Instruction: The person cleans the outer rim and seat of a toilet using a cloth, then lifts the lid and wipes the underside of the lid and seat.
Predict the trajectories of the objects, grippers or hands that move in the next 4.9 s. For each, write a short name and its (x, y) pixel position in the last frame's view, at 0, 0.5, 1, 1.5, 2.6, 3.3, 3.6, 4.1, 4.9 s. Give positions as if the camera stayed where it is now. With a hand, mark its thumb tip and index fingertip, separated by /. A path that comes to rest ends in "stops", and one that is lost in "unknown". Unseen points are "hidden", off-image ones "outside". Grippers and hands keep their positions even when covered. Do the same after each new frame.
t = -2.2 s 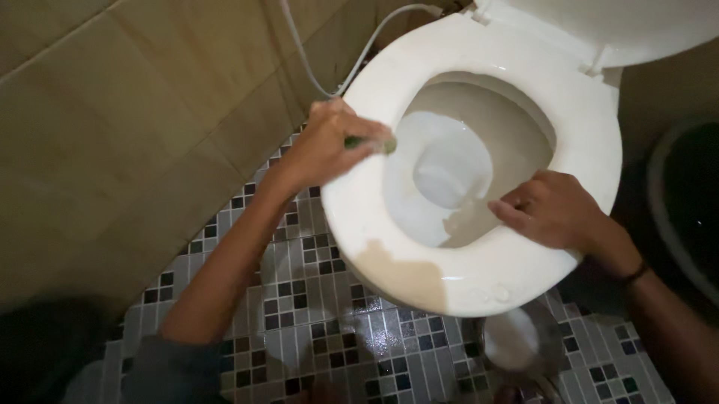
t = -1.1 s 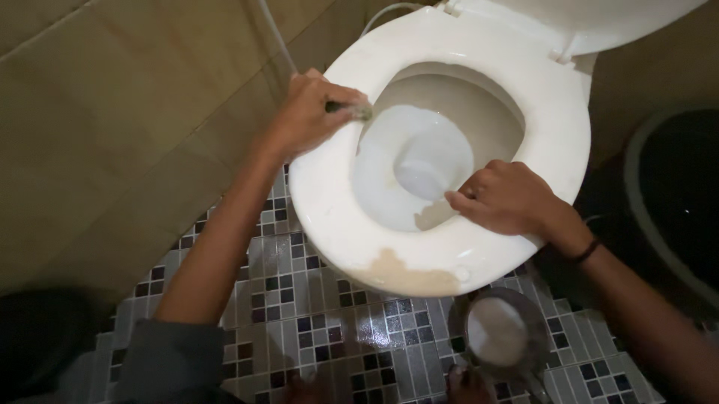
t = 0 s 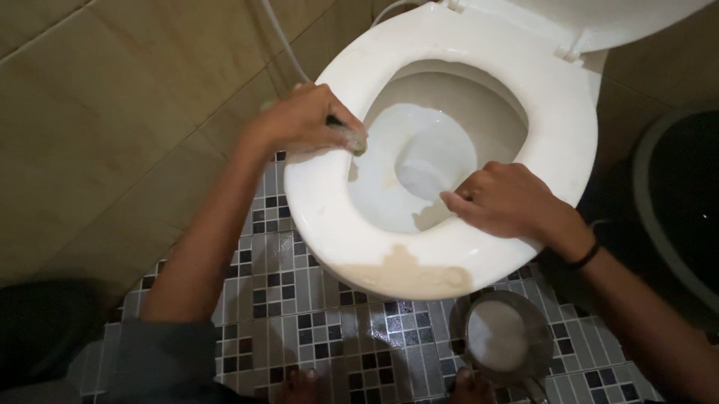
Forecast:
green cleaning cloth: (347, 137) (332, 170) (330, 166) (327, 176) (289, 214) (347, 64) (343, 96) (358, 52) (314, 63)
left hand: (352, 147)/(361, 134) (344, 184)/(354, 173) (341, 168)/(352, 164) (332, 176)/(347, 167) (359, 209)/(370, 210) (344, 67)/(355, 55) (339, 102)/(352, 89) (356, 55)/(368, 42) (380, 77)/(395, 71)
right hand: (449, 195)/(479, 220) (445, 197)/(471, 216) (446, 200)/(459, 210) (444, 200)/(461, 214) (438, 206)/(455, 217) (436, 208)/(453, 222) (437, 207)/(448, 220) (432, 208)/(460, 230) (428, 208)/(456, 228)

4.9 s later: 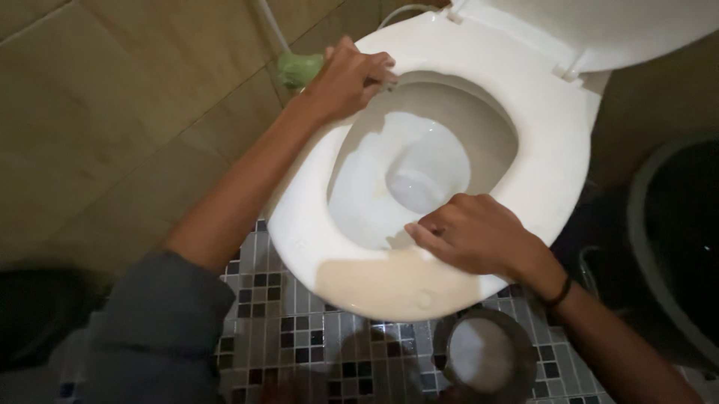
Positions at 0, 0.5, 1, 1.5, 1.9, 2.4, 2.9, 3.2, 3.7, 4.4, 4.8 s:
green cleaning cloth: (309, 71) (328, 152) (349, 86) (347, 83) (343, 83) (355, 11) (363, 81) (372, 47) (369, 67) (406, 30) (386, 37)
left hand: (377, 88)/(392, 82) (344, 155)/(351, 154) (349, 93)/(357, 86) (382, 50)/(363, 61) (340, 102)/(365, 56) (326, 15)/outside (374, 100)/(351, 69) (379, 56)/(374, 36) (374, 79)/(371, 59) (405, 43)/(404, 28) (388, 47)/(391, 31)
right hand: (414, 228)/(443, 249) (419, 229)/(445, 250) (416, 234)/(431, 249) (415, 233)/(422, 243) (412, 231)/(422, 247) (410, 232)/(423, 249) (411, 231)/(422, 245) (410, 234)/(422, 244) (412, 234)/(433, 245) (410, 236)/(446, 249) (410, 240)/(437, 254)

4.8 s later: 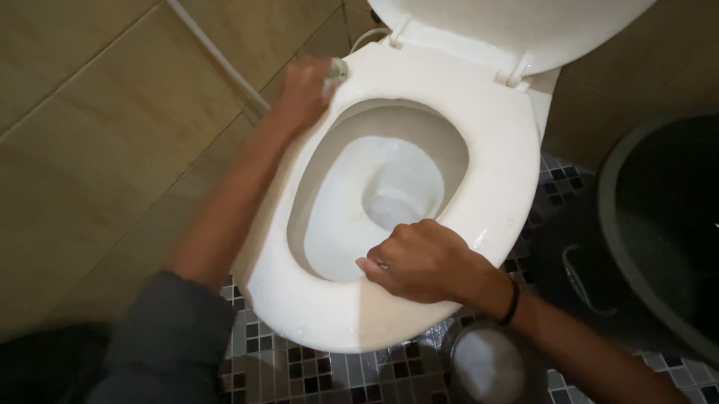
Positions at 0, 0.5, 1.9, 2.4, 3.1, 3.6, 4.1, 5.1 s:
green cleaning cloth: (336, 72) (374, 68) (408, 51) (442, 60) (459, 60) (416, 65) (422, 73) (363, 60)
left hand: (339, 80)/(340, 66) (366, 75)/(369, 59) (392, 55)/(401, 49) (432, 60)/(437, 49) (454, 57)/(454, 56) (411, 57)/(414, 57) (414, 68)/(413, 70) (357, 49)/(358, 49)

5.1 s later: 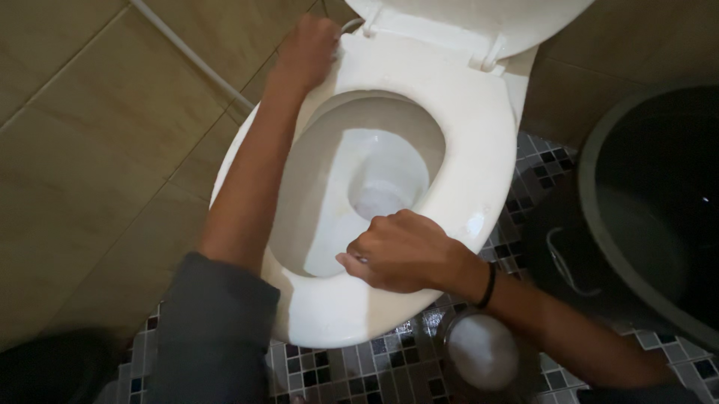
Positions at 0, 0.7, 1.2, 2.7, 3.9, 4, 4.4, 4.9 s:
green cleaning cloth: (336, 56) (300, 95) (301, 84) (323, 109) (263, 167) (264, 166) (285, 137) (289, 135)
left hand: (329, 45)/(330, 44) (299, 97)/(300, 87) (298, 84)/(302, 74) (311, 103)/(319, 106) (263, 168)/(260, 160) (263, 170)/(260, 163) (282, 134)/(286, 123) (284, 135)/(292, 130)
right hand: (348, 261)/(381, 271) (348, 261)/(377, 270) (348, 262)/(377, 269) (348, 261)/(369, 269) (353, 260)/(382, 270) (350, 261)/(372, 268) (352, 259)/(377, 266) (350, 262)/(366, 264)

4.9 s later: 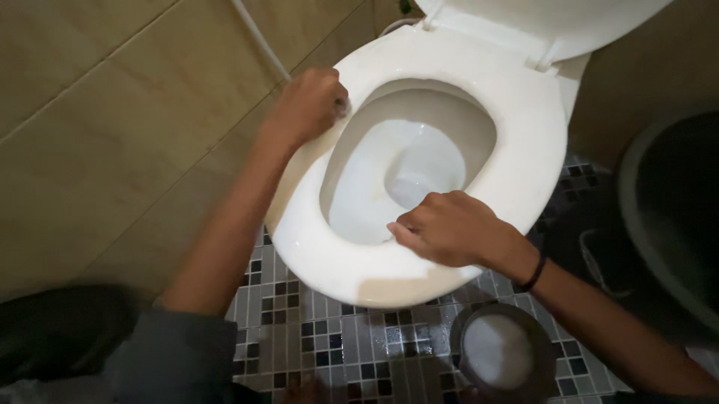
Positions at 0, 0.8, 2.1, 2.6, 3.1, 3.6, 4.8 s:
green cleaning cloth: (340, 108) (334, 121) (314, 126) (338, 128) (341, 124) (341, 116) (301, 119)
left hand: (336, 107)/(344, 104) (326, 121)/(339, 115) (320, 138)/(323, 125) (330, 130)/(335, 128) (332, 116)/(335, 113) (339, 111)/(339, 109) (348, 113)/(348, 117)
right hand: (396, 229)/(406, 236) (399, 225)/(418, 241) (399, 223)/(424, 243) (399, 225)/(424, 244) (397, 224)/(415, 240) stops

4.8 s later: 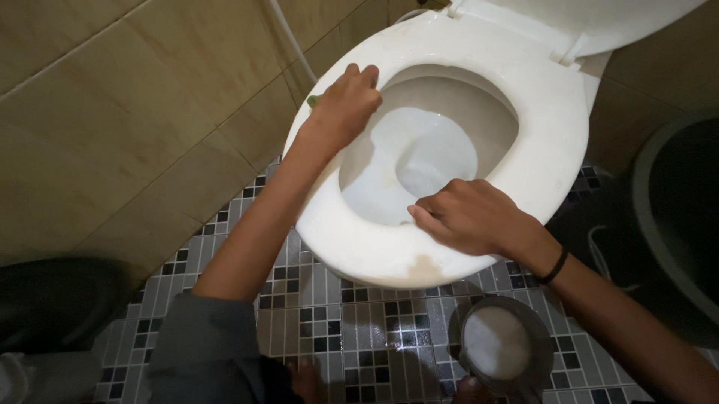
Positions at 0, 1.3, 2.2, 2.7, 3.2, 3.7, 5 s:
green cleaning cloth: (316, 102) (346, 104) (356, 103) (334, 83) (328, 140) (338, 177) (334, 168)
left hand: (363, 98)/(364, 102) (354, 110)/(356, 102) (363, 112)/(363, 101) (345, 92)/(347, 80) (341, 150)/(343, 137) (347, 184)/(347, 171) (346, 179)/(347, 165)
right hand: (416, 208)/(433, 227) (418, 212)/(428, 224) (417, 210)/(428, 221) (488, 182)/(486, 145) (515, 148)/(513, 126) (510, 153)/(508, 147) (508, 155)/(518, 155)

